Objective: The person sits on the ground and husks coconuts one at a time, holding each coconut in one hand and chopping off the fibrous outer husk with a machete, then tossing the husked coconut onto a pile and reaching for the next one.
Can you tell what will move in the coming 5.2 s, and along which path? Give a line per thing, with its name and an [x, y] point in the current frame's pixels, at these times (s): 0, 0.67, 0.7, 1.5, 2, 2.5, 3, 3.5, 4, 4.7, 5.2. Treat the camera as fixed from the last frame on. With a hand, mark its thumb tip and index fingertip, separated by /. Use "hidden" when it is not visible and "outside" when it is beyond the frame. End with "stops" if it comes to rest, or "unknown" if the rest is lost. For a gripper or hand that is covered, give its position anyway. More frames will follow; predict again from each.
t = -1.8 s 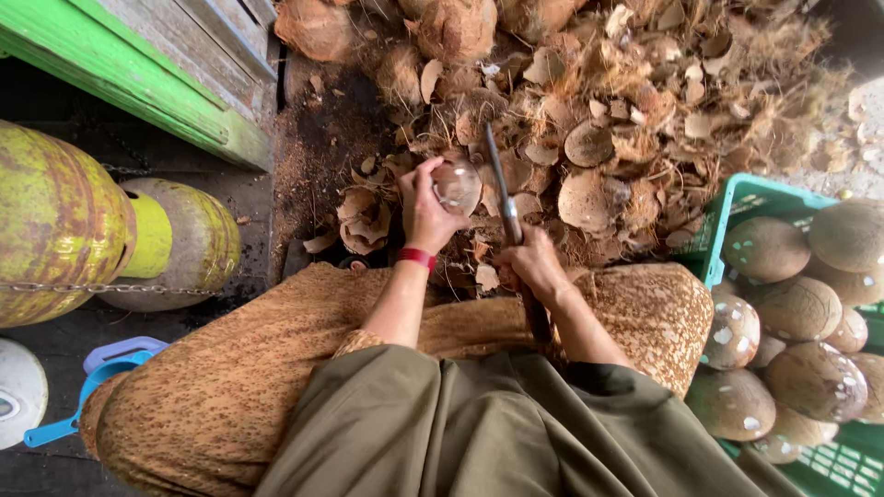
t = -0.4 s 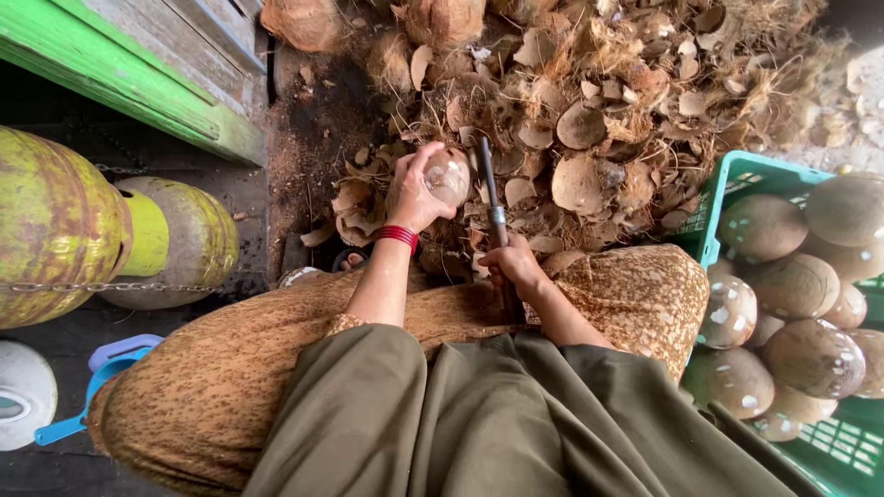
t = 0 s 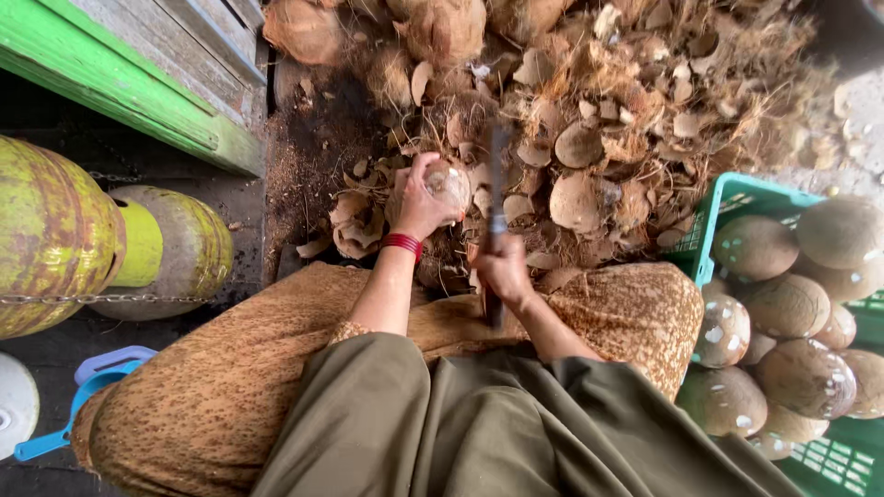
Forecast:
machete with wooden handle: [497, 225] [489, 222] [486, 224] [516, 225] [519, 217] [528, 190] [536, 183] [539, 183] [535, 185] stops
smooth peeled coconut: [443, 189] [421, 192] [415, 192] [548, 166] [751, 277] stops
small hairy coconut: [389, 76] [389, 76] [389, 76] [389, 76] [389, 76] [389, 76] [389, 76] [388, 72] [387, 79] [364, 96] [364, 96]
left hand: [458, 217]/[435, 159] [436, 200]/[399, 165] [429, 193]/[389, 168] [565, 173]/[539, 128] [716, 225]/[672, 142] [376, 197]/[351, 185] [384, 144]/[364, 126] [415, 98]/[376, 86] [374, 98]/[371, 88] [437, 62]/outside [438, 78]/[404, 20]
right hand: [480, 258]/[483, 255] [480, 267]/[491, 260] [479, 272]/[490, 267] [522, 254]/[533, 247] [516, 248]/[525, 233] [528, 223]/[553, 217] [521, 172]/[513, 143] [531, 187]/[519, 152] [523, 195]/[518, 153] [526, 197]/[519, 157] [518, 195]/[515, 154]

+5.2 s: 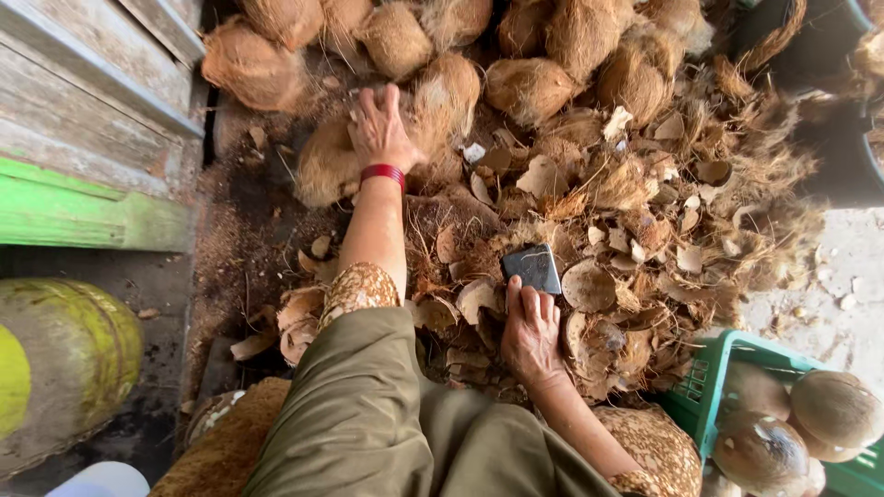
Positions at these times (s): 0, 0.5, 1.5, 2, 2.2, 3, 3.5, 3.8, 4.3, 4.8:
machete with wooden handle: [533, 309] [531, 308] [434, 368] [649, 315] [502, 373] [498, 435] [513, 422] [497, 383] [516, 396] [483, 408]
large brown coconut: [438, 106] [356, 180] [345, 269] [387, 312] [425, 315] [425, 317] [427, 314] [417, 314] [449, 275] [413, 322]
left hand: [429, 156]/[395, 87] [337, 180]/[326, 160] [280, 349]/[329, 286] [388, 350]/[357, 273] [452, 332]/[378, 293] [399, 318]/[412, 311] [396, 306]/[410, 312] [427, 317]/[372, 308] [464, 341]/[433, 263] [448, 364]/[417, 293]
right hand: [516, 319]/[518, 277] [507, 304]/[512, 266] [428, 407]/[431, 386] [600, 341]/[617, 333] [486, 401]/[484, 395] [492, 449]/[490, 453] [487, 447]/[499, 452] [477, 417]/[486, 419] [493, 427]/[498, 425] [472, 433]/[475, 428]

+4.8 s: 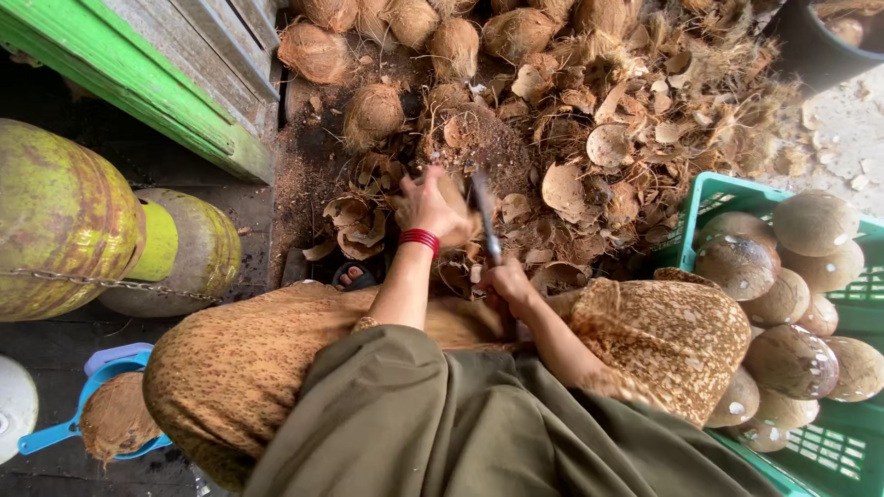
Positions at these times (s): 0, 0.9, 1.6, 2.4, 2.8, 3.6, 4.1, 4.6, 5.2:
machete with wooden handle: [493, 246] [524, 234] [506, 252] [521, 228] [504, 235] [516, 223] [580, 191] stops
large brown coconut: [437, 204] [430, 205] [451, 209] [463, 198] [460, 202] [442, 203] [447, 188] [454, 180] [460, 167]
tuft of coconut husk fiber: hidden hidden hidden hidden hidden [485, 171] [513, 168] [491, 202] [496, 201]
left hand: [466, 230]/[437, 174] [457, 226]/[404, 184] [474, 236]/[450, 179] [474, 233]/[457, 176] [478, 242]/[450, 176] [452, 199]/[422, 169] [465, 169]/[438, 155] [479, 186]/[458, 152] [478, 156]/[452, 138]
right hand: [486, 268]/[488, 262] [507, 265]/[515, 258] [491, 276]/[495, 271] [500, 260]/[509, 261] [491, 259]/[499, 260] [503, 261]/[510, 256] [491, 224]/[492, 176] [472, 221]/[481, 223] [495, 214]/[506, 201]

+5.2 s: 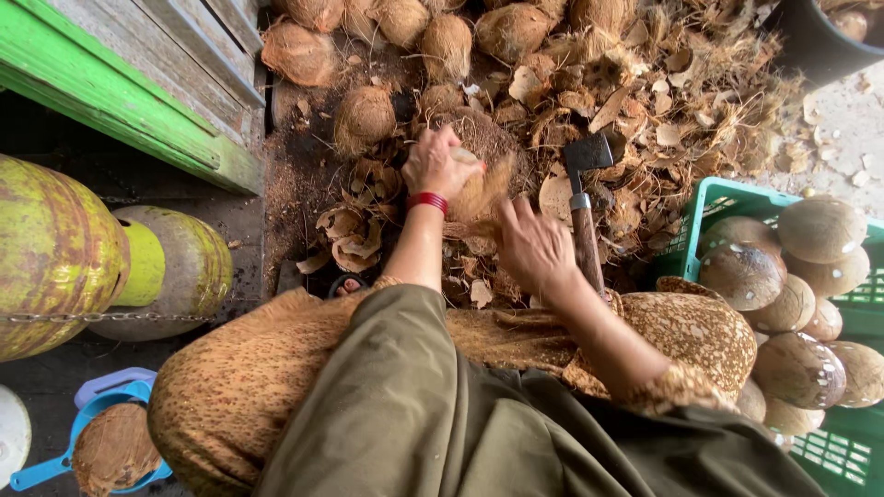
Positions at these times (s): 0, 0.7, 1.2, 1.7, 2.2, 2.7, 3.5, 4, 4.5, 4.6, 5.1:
machete with wooden handle: [580, 202] [580, 202] [580, 202] [589, 178] [515, 240] [545, 231] [500, 239] [521, 241] [524, 250] [493, 244] [500, 242]
large brown coconut: [456, 177] [442, 176] [441, 185] [445, 205] [453, 207] [456, 202] [460, 207] [457, 201] stops
tuft of coconut husk fiber: [495, 214] [476, 227] [731, 63] [727, 27] hidden hidden hidden hidden hidden hidden hidden
left hand: [474, 165]/[448, 147] [465, 168]/[431, 140] [471, 189]/[413, 142] [463, 238]/[426, 172] [466, 247]/[438, 169] [466, 245]/[448, 167] [471, 243]/[453, 166] [471, 242]/[453, 166] [466, 234]/[441, 160] [472, 225]/[446, 163] [473, 231]/[452, 165]
right hand: [494, 230]/[505, 215] [476, 234]/[479, 239] [673, 128]/[753, 91] [574, 222]/[586, 200] [498, 287]/[513, 284] [514, 272]/[522, 276] [499, 277]/[498, 275] [503, 282]/[506, 280] [498, 270]/[503, 271] [497, 272]/[498, 272] [490, 274]/[497, 273]

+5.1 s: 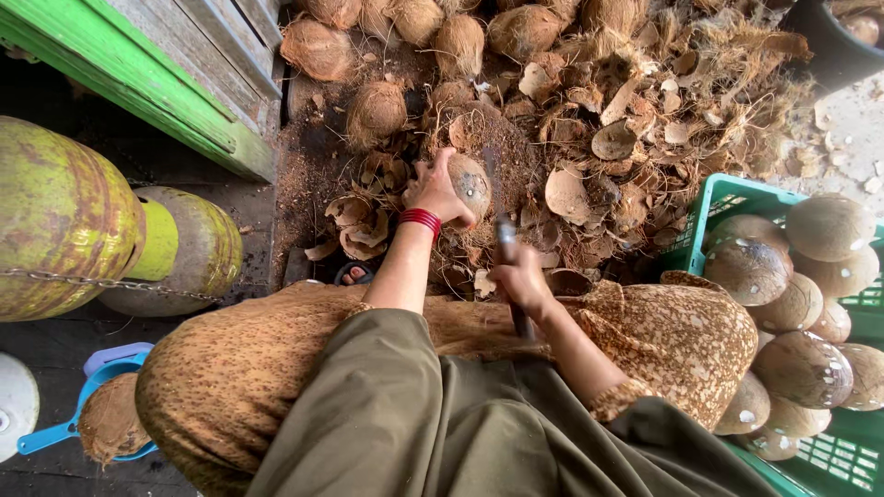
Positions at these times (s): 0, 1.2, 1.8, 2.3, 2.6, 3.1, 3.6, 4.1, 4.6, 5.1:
machete with wooden handle: [504, 232] [510, 238] [532, 220] [517, 233] [511, 239] [501, 236] [505, 237] [493, 240] [506, 223] [506, 232]
left hand: [478, 222]/[459, 157] [469, 226]/[432, 157] [471, 228]/[443, 157] [475, 226]/[446, 155] [469, 228]/[435, 159] [469, 226]/[442, 160] [468, 223]/[439, 161] [461, 230]/[431, 166] [470, 231]/[447, 167] [471, 234]/[442, 168]
right hand: [493, 264]/[500, 264] [484, 261]/[492, 261] [506, 253]/[517, 253] [501, 264]/[508, 261] [500, 275]/[503, 272] [492, 264]/[500, 261] [486, 261]/[495, 259] [486, 266]/[492, 262] [495, 260]/[503, 259] [495, 270]/[503, 265]

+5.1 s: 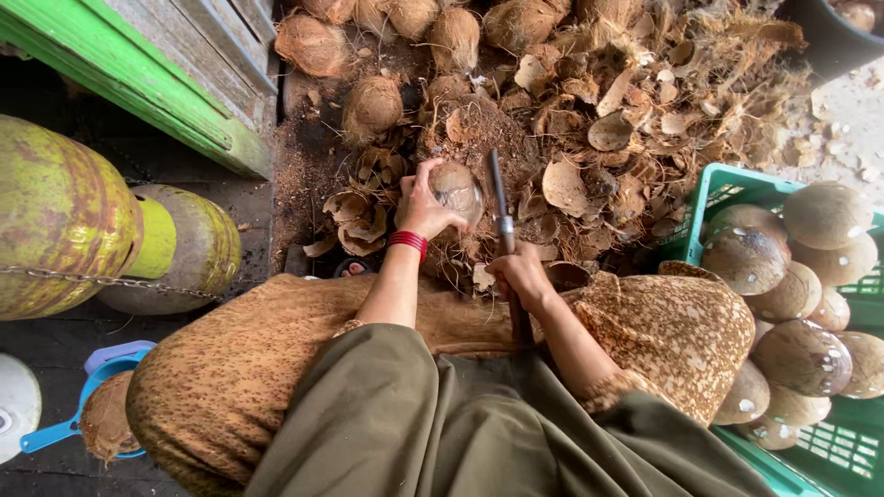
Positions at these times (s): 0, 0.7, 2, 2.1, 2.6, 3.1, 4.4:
left hand: [469, 228]/[440, 162] [471, 229]/[445, 165] [461, 235]/[437, 170] [463, 237]/[438, 169] [489, 210]/[456, 141] [469, 209]/[436, 151] [468, 212]/[437, 144]

